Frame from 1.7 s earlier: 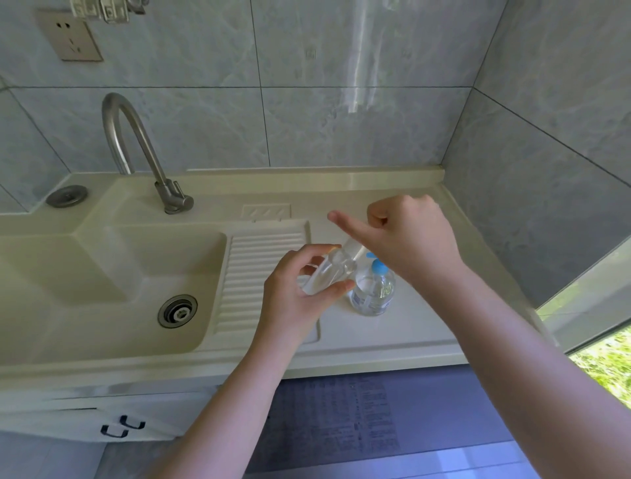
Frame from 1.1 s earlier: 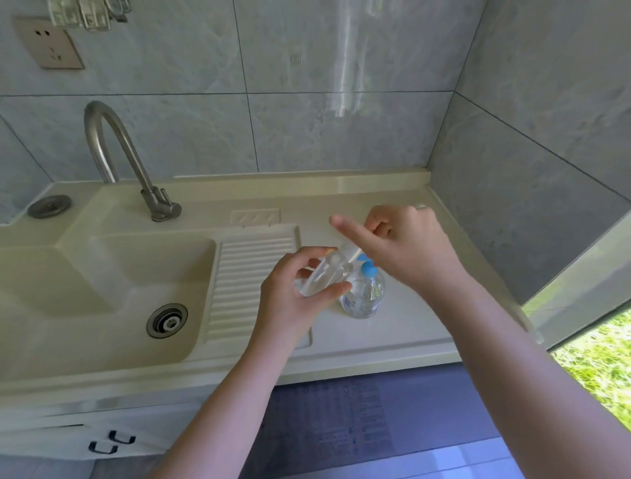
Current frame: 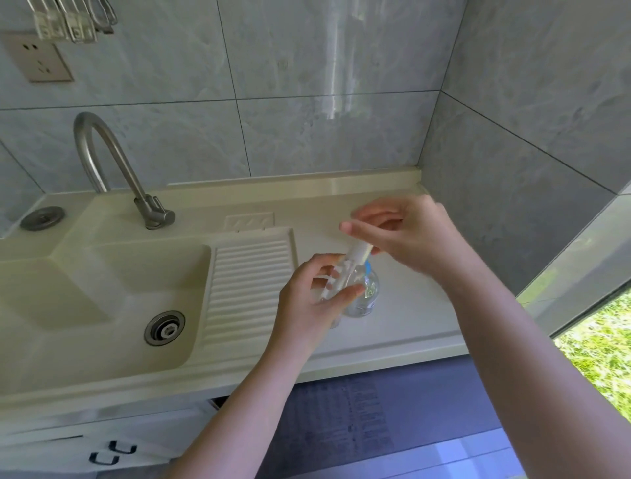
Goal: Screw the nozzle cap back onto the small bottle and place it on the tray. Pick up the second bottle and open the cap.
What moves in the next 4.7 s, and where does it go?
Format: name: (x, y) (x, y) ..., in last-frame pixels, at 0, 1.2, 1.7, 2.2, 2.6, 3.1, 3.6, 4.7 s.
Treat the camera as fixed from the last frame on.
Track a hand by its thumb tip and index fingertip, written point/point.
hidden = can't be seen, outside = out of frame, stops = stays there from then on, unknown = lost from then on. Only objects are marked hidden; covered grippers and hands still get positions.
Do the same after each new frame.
small clear bottle with white nozzle: (345, 274) (465, 266) (472, 217) (445, 216) stops
left hand: (365, 287)/(350, 263) (477, 282)/(452, 261) (443, 277)/(449, 262) (440, 286)/(452, 267) (434, 283)/(448, 264) (434, 277)/(448, 261) (453, 269)/(470, 259) (329, 273)/(335, 261)
right hand: (339, 227)/(351, 219) (458, 270)/(465, 271) (466, 214)/(484, 222) (439, 218)/(449, 219) (437, 214)/(444, 210) (438, 216)/(445, 205) (458, 206)/(467, 181) (401, 221)/(389, 195)

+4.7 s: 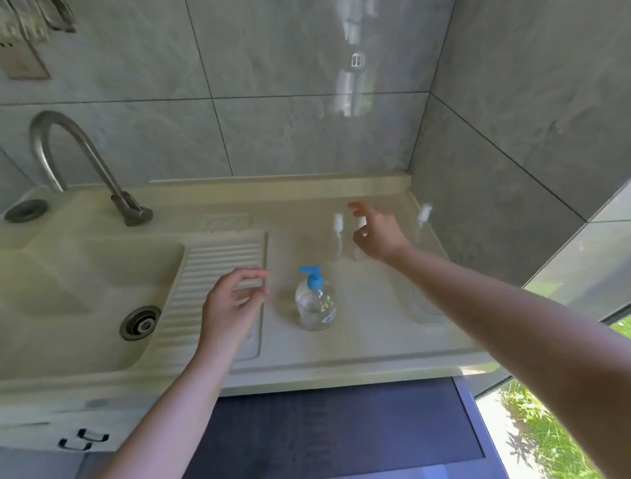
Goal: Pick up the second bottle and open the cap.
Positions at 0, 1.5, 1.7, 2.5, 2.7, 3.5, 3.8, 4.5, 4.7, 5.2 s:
small clear bottle: (338, 244) (264, 272) (271, 315) (281, 327) (277, 321) (280, 320) (283, 321) (284, 323) (285, 318) (275, 316)
white nozzle cap with tube: (338, 222) (274, 231) (273, 266) (288, 278) (279, 271) (280, 280) (286, 278) (293, 275) (297, 268) (399, 258)
left hand: (265, 288)/(270, 277) (251, 294)/(236, 266) (269, 335)/(268, 311) (284, 344)/(278, 331) (280, 337)/(277, 326) (283, 339)/(280, 327) (285, 341)/(283, 328) (285, 340)/(284, 329) (285, 341)/(284, 330) (278, 333)/(277, 324)
right hand: (362, 234)/(353, 205) (263, 242)/(270, 221) (270, 277)/(269, 254) (262, 288)/(284, 257) (274, 284)/(276, 255) (276, 274)/(304, 234) (280, 279)/(317, 232) (277, 296)/(306, 250) (290, 286)/(298, 244) (387, 255)/(405, 249)

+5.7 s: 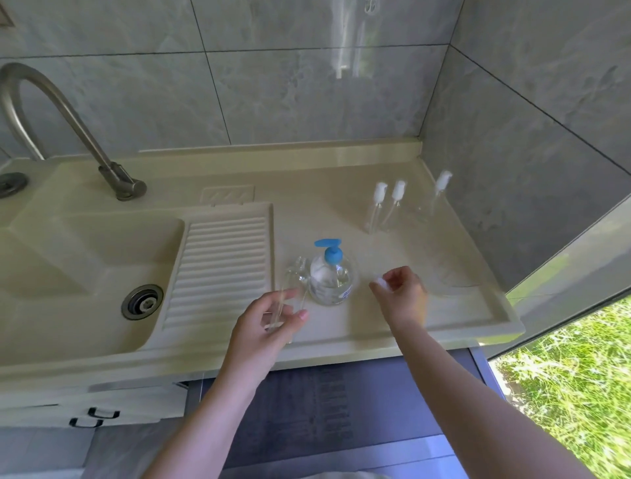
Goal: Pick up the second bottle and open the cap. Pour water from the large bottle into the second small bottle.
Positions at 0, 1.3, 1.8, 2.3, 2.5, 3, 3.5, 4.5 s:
small clear bottle: (288, 294) (295, 271) (296, 266) stops
left hand: (305, 311)/(300, 292) (303, 283)/(297, 258) (301, 278)/(297, 247) stops
right hand: (375, 285)/(385, 282) (321, 216)/(315, 226) (330, 218)/(316, 228) (331, 215)/(326, 227) (323, 212)/(322, 224) (326, 217)/(323, 222) (323, 210)/(325, 211) (328, 212)/(329, 218)

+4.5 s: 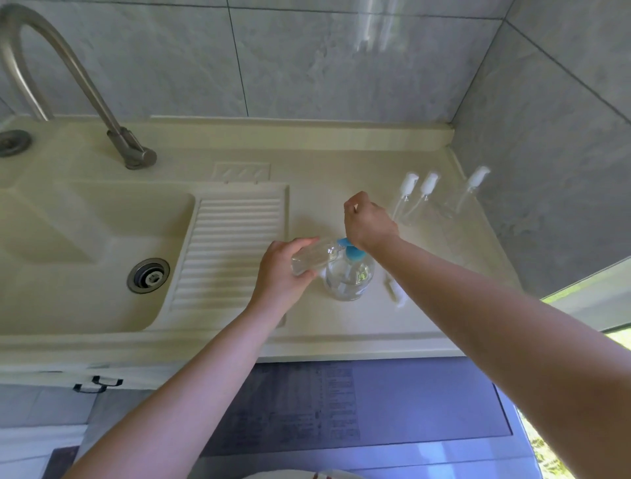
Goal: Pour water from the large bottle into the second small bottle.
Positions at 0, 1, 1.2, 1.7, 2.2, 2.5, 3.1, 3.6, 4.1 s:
right hand: (352, 202)/(352, 208) (352, 201)/(351, 204) (356, 206)/(349, 207) (353, 195)/(354, 193) (354, 196)/(353, 194) (350, 196)/(351, 192) (355, 195)/(356, 187) (360, 196)/(358, 184) (356, 192)/(357, 177)

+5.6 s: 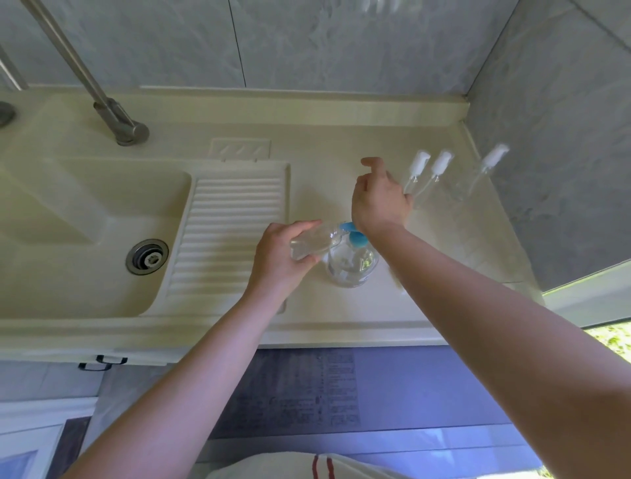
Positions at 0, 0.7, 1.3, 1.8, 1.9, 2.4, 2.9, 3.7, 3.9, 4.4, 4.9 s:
right hand: (370, 179)/(368, 163) (367, 175)/(365, 157) (361, 171)/(366, 148) (363, 167)/(370, 147) (362, 169)/(368, 149) (361, 165)/(368, 156) (363, 164)/(372, 150) (368, 166)/(373, 150) (360, 167)/(366, 151) (361, 172)/(363, 159) (358, 177)/(361, 169)

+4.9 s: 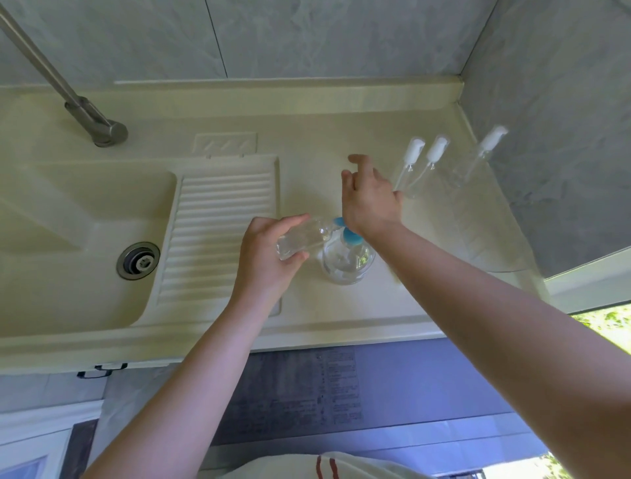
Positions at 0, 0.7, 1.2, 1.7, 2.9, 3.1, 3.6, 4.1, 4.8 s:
right hand: (350, 170)/(352, 160) (355, 155)/(357, 144) (355, 169)/(355, 161) (354, 175)/(355, 164) (339, 172)/(332, 164) (337, 164)/(333, 156) (343, 173)/(341, 161) (352, 176)/(350, 169) (356, 169)/(356, 195)

